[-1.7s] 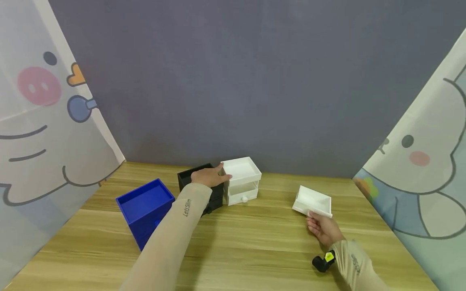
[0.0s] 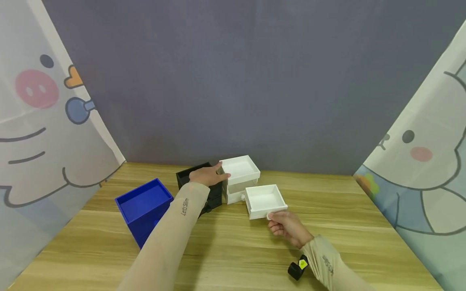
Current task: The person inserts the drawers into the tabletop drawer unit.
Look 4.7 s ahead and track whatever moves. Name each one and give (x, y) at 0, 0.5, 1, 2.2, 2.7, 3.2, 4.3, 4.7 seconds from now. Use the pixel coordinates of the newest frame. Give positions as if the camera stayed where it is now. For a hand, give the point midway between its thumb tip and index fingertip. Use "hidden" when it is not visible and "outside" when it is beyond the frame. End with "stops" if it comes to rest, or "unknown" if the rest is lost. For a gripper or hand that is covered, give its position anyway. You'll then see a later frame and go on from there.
small white plastic drawer with knob: (265, 201) (254, 202) (249, 201) (249, 197) (248, 195) stops
right hand: (268, 222) (258, 223) (253, 222) (253, 215) (252, 212) (249, 212) (253, 210) (253, 206)

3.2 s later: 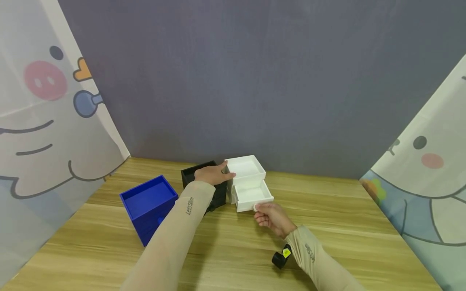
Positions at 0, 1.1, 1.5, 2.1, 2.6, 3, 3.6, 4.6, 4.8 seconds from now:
small white plastic drawer with knob: (252, 195) (252, 194) (251, 192) (251, 192) (250, 190) (249, 190) (249, 188) stops
right hand: (254, 213) (257, 211) (257, 207) (257, 204) (254, 201) (253, 200) (251, 197) (249, 193) (248, 191)

